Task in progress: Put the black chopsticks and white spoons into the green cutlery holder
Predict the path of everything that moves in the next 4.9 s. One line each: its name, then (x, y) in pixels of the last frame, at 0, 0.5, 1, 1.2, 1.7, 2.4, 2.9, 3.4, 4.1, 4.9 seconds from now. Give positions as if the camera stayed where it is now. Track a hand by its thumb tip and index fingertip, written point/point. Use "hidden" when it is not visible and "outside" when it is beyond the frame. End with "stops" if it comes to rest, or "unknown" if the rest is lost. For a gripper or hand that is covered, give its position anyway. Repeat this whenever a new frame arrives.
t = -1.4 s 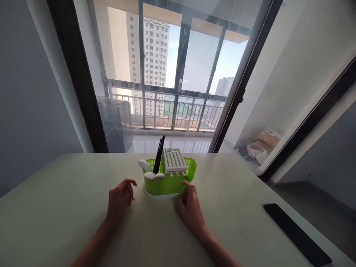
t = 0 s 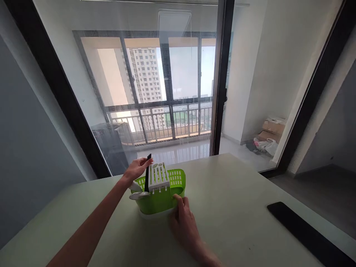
bunch of black chopsticks: (147, 177) (139, 175) (96, 188) (80, 246) outside outside outside stops
bunch of white spoons: (138, 193) (138, 193) (138, 193) (138, 193) (138, 193) (138, 193) (138, 193) (138, 193) (147, 198) (138, 191)
left hand: (154, 160)/(153, 163) (142, 155)/(142, 156) (76, 176)/(79, 174) (88, 203)/(87, 202) (85, 235)/(86, 240) (87, 243)/(76, 251) (113, 195)/(116, 187) (137, 191)/(146, 185) (155, 203)/(154, 197) (142, 189)/(140, 190)
right hand: (178, 216)/(172, 199) (178, 215)/(173, 200) (179, 215)/(174, 201) (179, 216)/(176, 203) stops

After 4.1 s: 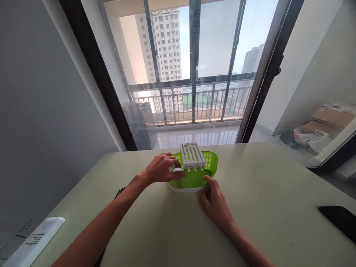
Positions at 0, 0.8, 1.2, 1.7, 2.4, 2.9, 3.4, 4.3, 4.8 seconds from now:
bunch of white spoons: (177, 170) (171, 163) (134, 147) (134, 209) (138, 219) (135, 222) (134, 213) stops
green cutlery holder: (192, 170) (192, 170) (192, 170) (192, 170) (192, 170) (192, 170) (192, 170) (181, 167) (135, 165)
left hand: (184, 175)/(182, 170) (174, 161)/(169, 162) (116, 135)/(118, 155) (136, 186)/(123, 206) (143, 193)/(124, 201) (143, 192)/(134, 202) (144, 179)/(138, 181) (179, 161)/(184, 153) (125, 158)/(132, 151)

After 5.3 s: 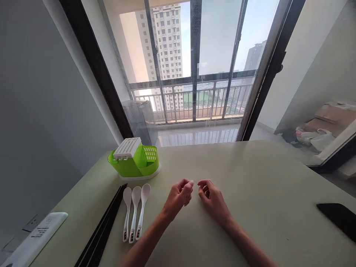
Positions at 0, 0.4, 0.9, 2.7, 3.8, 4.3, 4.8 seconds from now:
left hand: (193, 182)/(192, 191) (204, 185)/(202, 192) (205, 190)/(203, 196) (199, 187)/(199, 201) unknown
right hand: (200, 189)/(197, 188) (199, 188)/(192, 187) (199, 192)/(195, 191) (192, 192)/(199, 200) unknown

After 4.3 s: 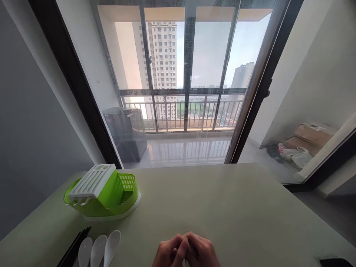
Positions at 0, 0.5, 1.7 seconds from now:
left hand: (187, 243)/(185, 260) (190, 245)/(190, 262) outside
right hand: (180, 243)/(183, 253) (181, 245)/(194, 259) (183, 258)/outside

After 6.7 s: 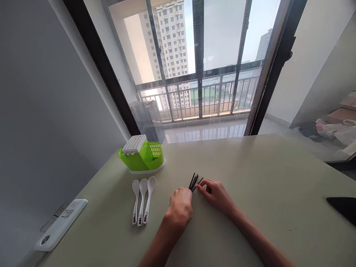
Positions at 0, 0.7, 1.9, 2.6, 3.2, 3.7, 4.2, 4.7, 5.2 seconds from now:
bunch of black chopsticks: (192, 187) (194, 188) (187, 208) stops
bunch of white spoons: (142, 200) (142, 200) (142, 200) (144, 196) (149, 192) (166, 187) (212, 193) (213, 197) (214, 202)
left hand: (182, 207)/(189, 204) (189, 204)/(190, 195) (155, 198)/(143, 189) (147, 198)/(134, 194) (146, 198)/(144, 198) (162, 195)/(162, 189) (207, 201)/(205, 191) (208, 207)/(207, 194) (221, 217)/(210, 197)
right hand: (197, 185)/(199, 191) (197, 186)/(199, 192) (198, 183)/(204, 193) (198, 184)/(203, 193) (198, 184)/(203, 194) (201, 179)/(202, 184) (211, 170)/(207, 168) (210, 173)/(207, 173) (215, 171)/(212, 171)

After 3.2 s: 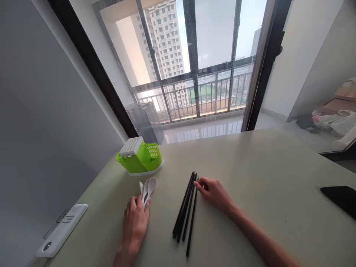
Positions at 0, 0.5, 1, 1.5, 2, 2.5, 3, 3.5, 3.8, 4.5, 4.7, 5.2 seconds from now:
bunch of black chopsticks: (186, 208) (186, 208) (186, 208) (186, 208) (186, 208) (186, 208) (186, 208) (186, 208) (186, 208) (186, 208) (186, 208) (188, 199)
bunch of white spoons: (146, 194) (163, 187) (209, 190) (210, 194) (212, 199) stops
green cutlery holder: (140, 157) (140, 157) (140, 157) (140, 157) (140, 157) (141, 156) (159, 153) (198, 150) (203, 150) stops
left hand: (146, 200)/(144, 200) (161, 195)/(161, 190) (205, 199)/(203, 189) (207, 205)/(205, 191) (218, 213)/(207, 195) (147, 150)/(138, 143) (157, 146)/(157, 141) (203, 141)/(203, 137) (190, 147)/(195, 140) (164, 170)/(163, 180) (164, 170)/(164, 181) (168, 173)/(168, 185)
right hand: (195, 183)/(201, 192) (197, 177)/(199, 182) (207, 168)/(204, 166) (207, 171)/(204, 171) (212, 169)/(209, 169) (218, 165)/(216, 165) (237, 174)/(233, 173) (253, 193)/(248, 195) (251, 200)/(247, 203) (204, 202)/(208, 209) (195, 198)/(196, 207) (190, 199)/(191, 206)

